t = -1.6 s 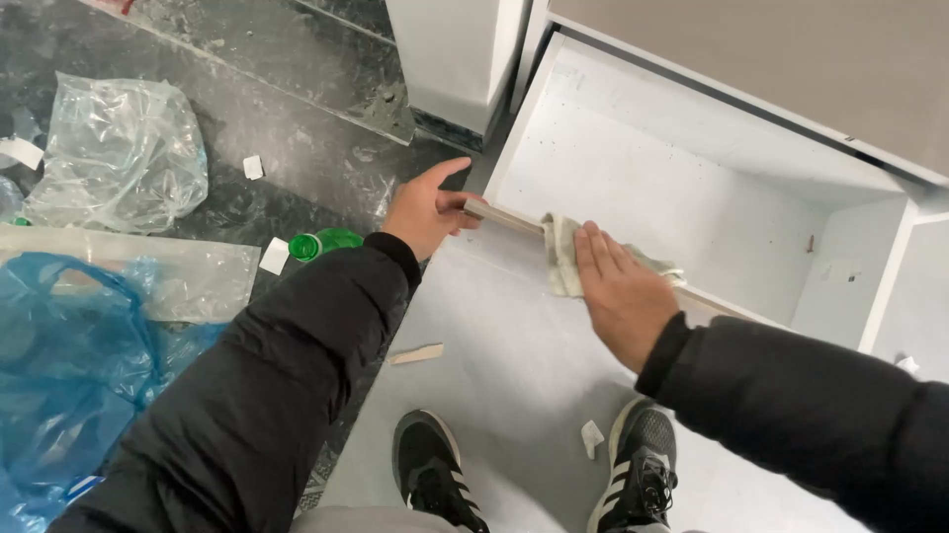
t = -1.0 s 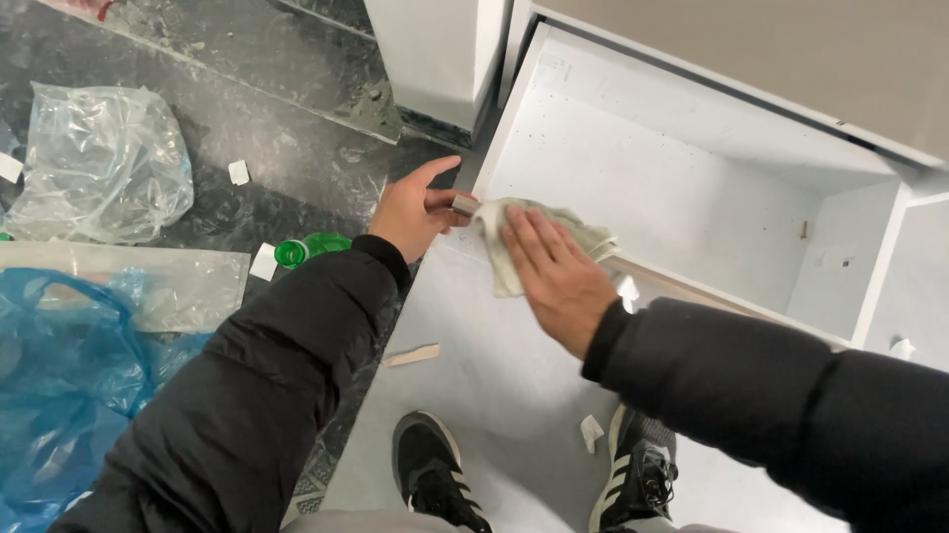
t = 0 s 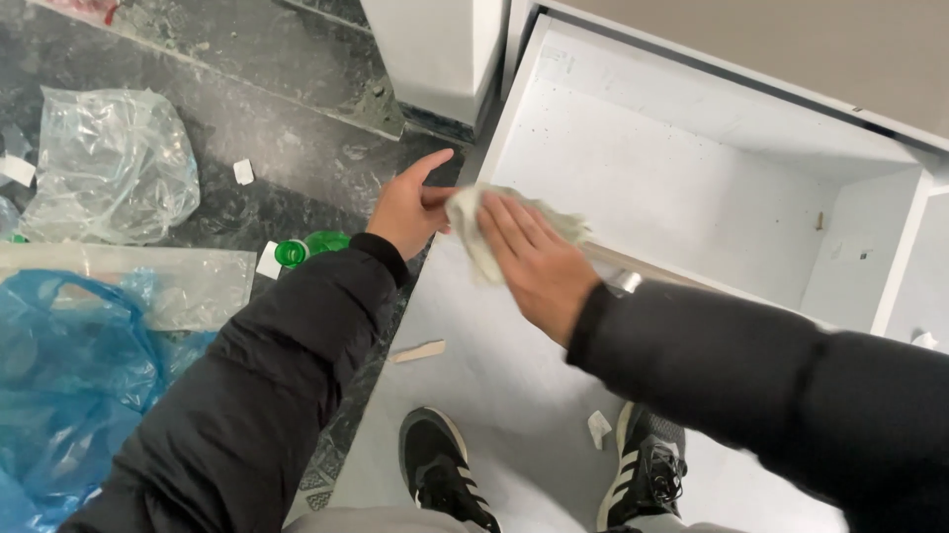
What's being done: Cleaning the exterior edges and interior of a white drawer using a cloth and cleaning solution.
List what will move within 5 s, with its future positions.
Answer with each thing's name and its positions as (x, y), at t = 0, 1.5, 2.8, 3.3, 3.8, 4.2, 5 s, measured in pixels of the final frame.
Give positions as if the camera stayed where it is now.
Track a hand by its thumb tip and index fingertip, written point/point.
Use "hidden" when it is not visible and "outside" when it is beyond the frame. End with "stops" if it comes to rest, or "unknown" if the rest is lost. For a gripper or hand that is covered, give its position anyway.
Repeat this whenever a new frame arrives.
pale green cleaning cloth: (498, 230) (473, 213) (654, 267) (692, 275) (604, 247) (849, 332) (868, 338)
left hand: (458, 211)/(453, 154) (449, 211)/(453, 155) (466, 218)/(465, 157) (489, 246)/(442, 182) (576, 270)/(545, 198) (589, 264)/(562, 195) (614, 273)/(609, 200)
right hand: (506, 253)/(477, 212) (484, 230)/(456, 192) (652, 278)/(650, 270) (701, 285)/(705, 289) (606, 263)/(610, 262) (854, 342)/(867, 358) (862, 360)/(851, 340)

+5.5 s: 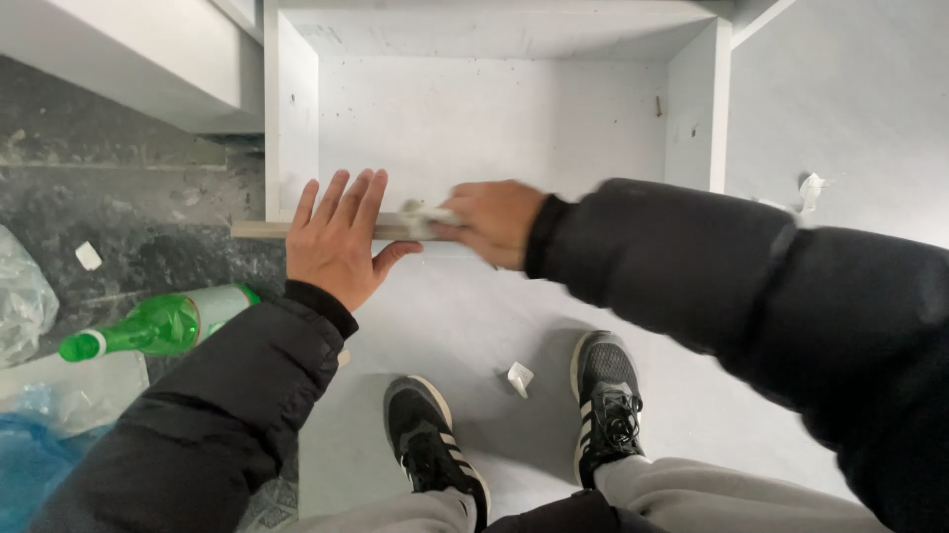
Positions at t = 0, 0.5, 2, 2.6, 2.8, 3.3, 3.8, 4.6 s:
pale green cleaning cloth: (427, 221) (559, 219) (663, 138) (648, 249) (623, 247) (730, 238) (722, 256) (730, 248)
left hand: (421, 246)/(383, 174) (425, 246)/(387, 170) (351, 216)/(320, 169) (383, 255)/(341, 179) (382, 255)/(342, 185) (382, 255)/(340, 182) (456, 260)/(424, 184) (449, 263)/(418, 193)
right hand: (433, 235)/(447, 231) (549, 228)/(580, 240) (711, 158)/(709, 138) (624, 296)/(593, 256) (591, 292)/(560, 250) (718, 273)/(707, 250) (760, 214)/(759, 238) (811, 221)/(764, 196)

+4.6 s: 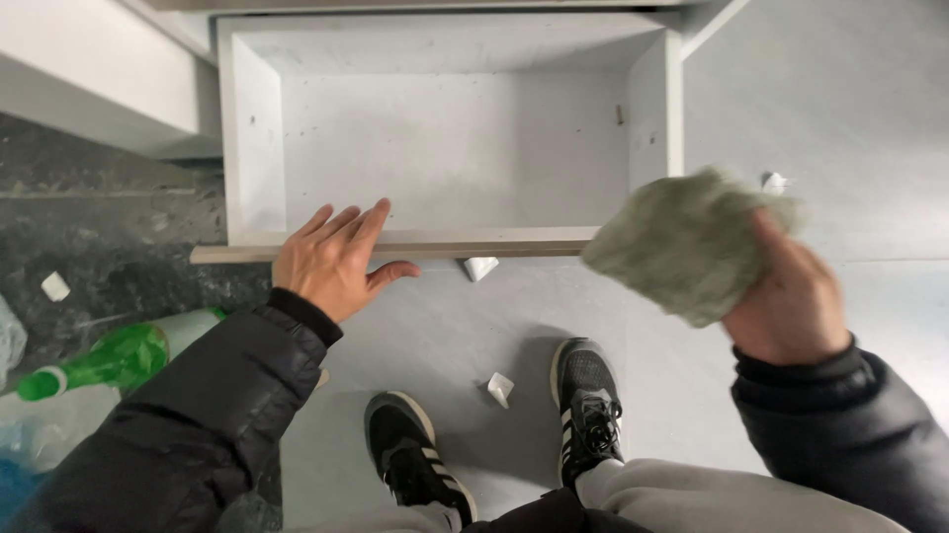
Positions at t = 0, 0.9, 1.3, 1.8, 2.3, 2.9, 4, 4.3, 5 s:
pale green cleaning cloth: (688, 244) (514, 262) (647, 258) (563, 263) (604, 203) (540, 275) (533, 259) (536, 262) (590, 235)
green plastic bottle: (133, 352) (133, 352) (133, 352) (133, 352) (133, 352) (132, 359) (446, 423) (433, 436) (343, 335)
left hand: (418, 271)/(383, 203) (416, 268)/(392, 207) (411, 267)/(388, 208) (411, 270)/(387, 209) (283, 406)/(302, 386) (116, 363)/(84, 367) (515, 367)/(489, 353) (518, 355)/(478, 358) (331, 331)/(336, 299)
right hand: (761, 214)/(718, 191) (530, 281)/(498, 257) (654, 275)/(629, 252) (570, 281)/(545, 255) (660, 180)/(622, 143) (600, 240)/(536, 226) (568, 305)/(541, 314) (562, 288)/(541, 318) (660, 226)/(586, 178)

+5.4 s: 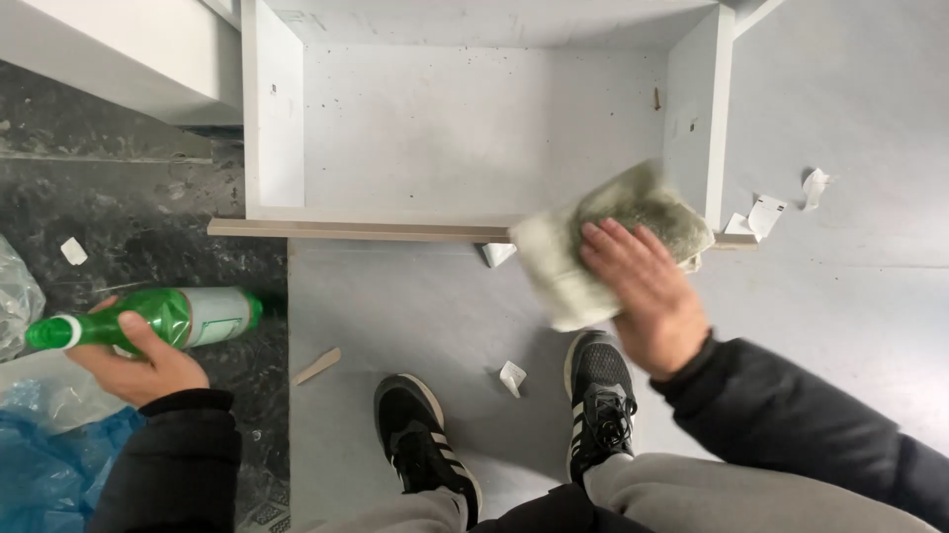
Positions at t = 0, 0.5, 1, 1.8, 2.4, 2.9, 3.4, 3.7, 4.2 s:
pale green cleaning cloth: (605, 246) (556, 236) (591, 240) (493, 248) (491, 246) (473, 240) (576, 247) (476, 244) (389, 242)
green plastic bottle: (160, 320) (189, 323) (179, 319) stops
left hand: (130, 320)/(105, 306) (159, 327)/(135, 317) (347, 345)/(313, 325) (418, 235)/(420, 187) (416, 232)/(423, 190) (403, 224)/(424, 187) (410, 229)/(420, 186) (360, 246)/(374, 185) (356, 250)/(373, 182)
right hand: (647, 281)/(599, 247) (570, 260)/(544, 233) (608, 258)/(569, 232) (531, 271)/(500, 241) (523, 269)/(498, 243) (482, 264)/(458, 242) (588, 270)/(563, 247) (508, 264)/(478, 243) (406, 265)/(380, 240)

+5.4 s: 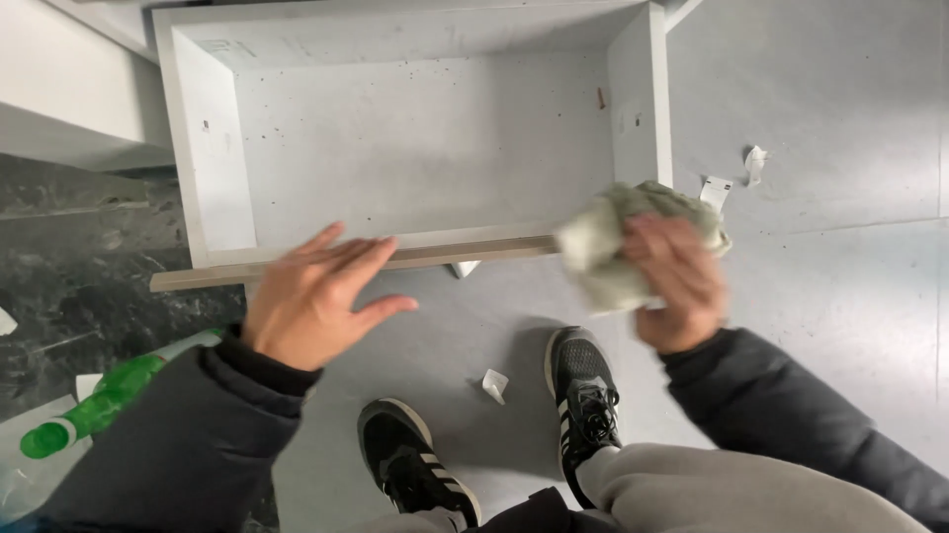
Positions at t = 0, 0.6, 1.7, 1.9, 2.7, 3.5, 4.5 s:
pale green cleaning cloth: (635, 241) (566, 251) (639, 239) (643, 241) (645, 239) (666, 251) (645, 243)
left hand: (405, 302)/(394, 244) (426, 283)/(414, 219) (430, 295)/(414, 224) (428, 293)/(414, 223) (417, 297)/(417, 225) (414, 302)/(411, 232) (411, 304)/(412, 235)
right hand: (630, 281)/(616, 248) (587, 282)/(562, 253) (636, 279)/(615, 242) (633, 280)/(620, 241) (642, 276)/(628, 241) (673, 293)/(662, 253) (684, 258)/(668, 214)

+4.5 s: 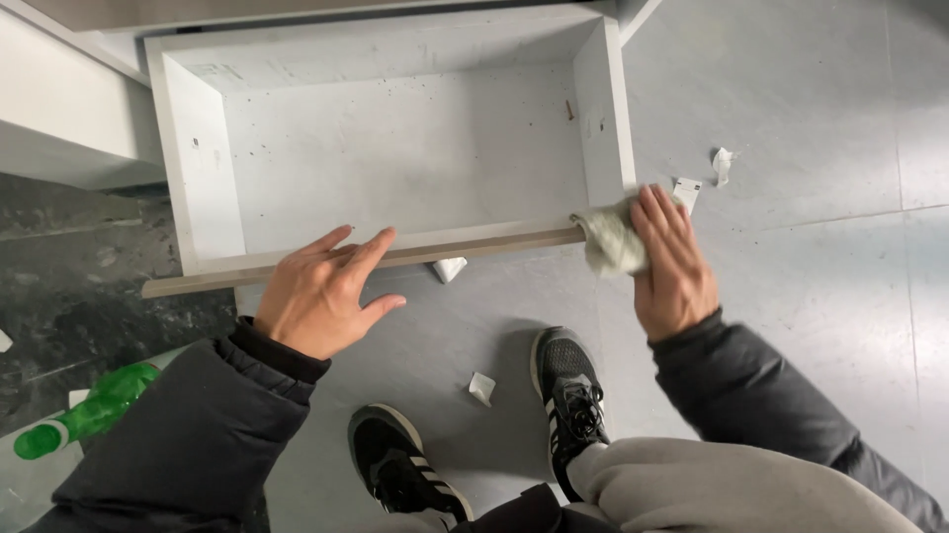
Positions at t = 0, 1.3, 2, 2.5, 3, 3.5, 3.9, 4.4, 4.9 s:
pale green cleaning cloth: (615, 237) (626, 245) (615, 234) (620, 232) (619, 243) (618, 250) (632, 259) (740, 270) (502, 244)
right hand: (653, 250)/(635, 208) (635, 275)/(629, 233) (641, 242)/(635, 203) (643, 234)/(635, 199) (639, 259)/(634, 214) (637, 265)/(633, 223) (660, 283)/(642, 245) (797, 261)/(739, 226) (510, 268)/(496, 234)

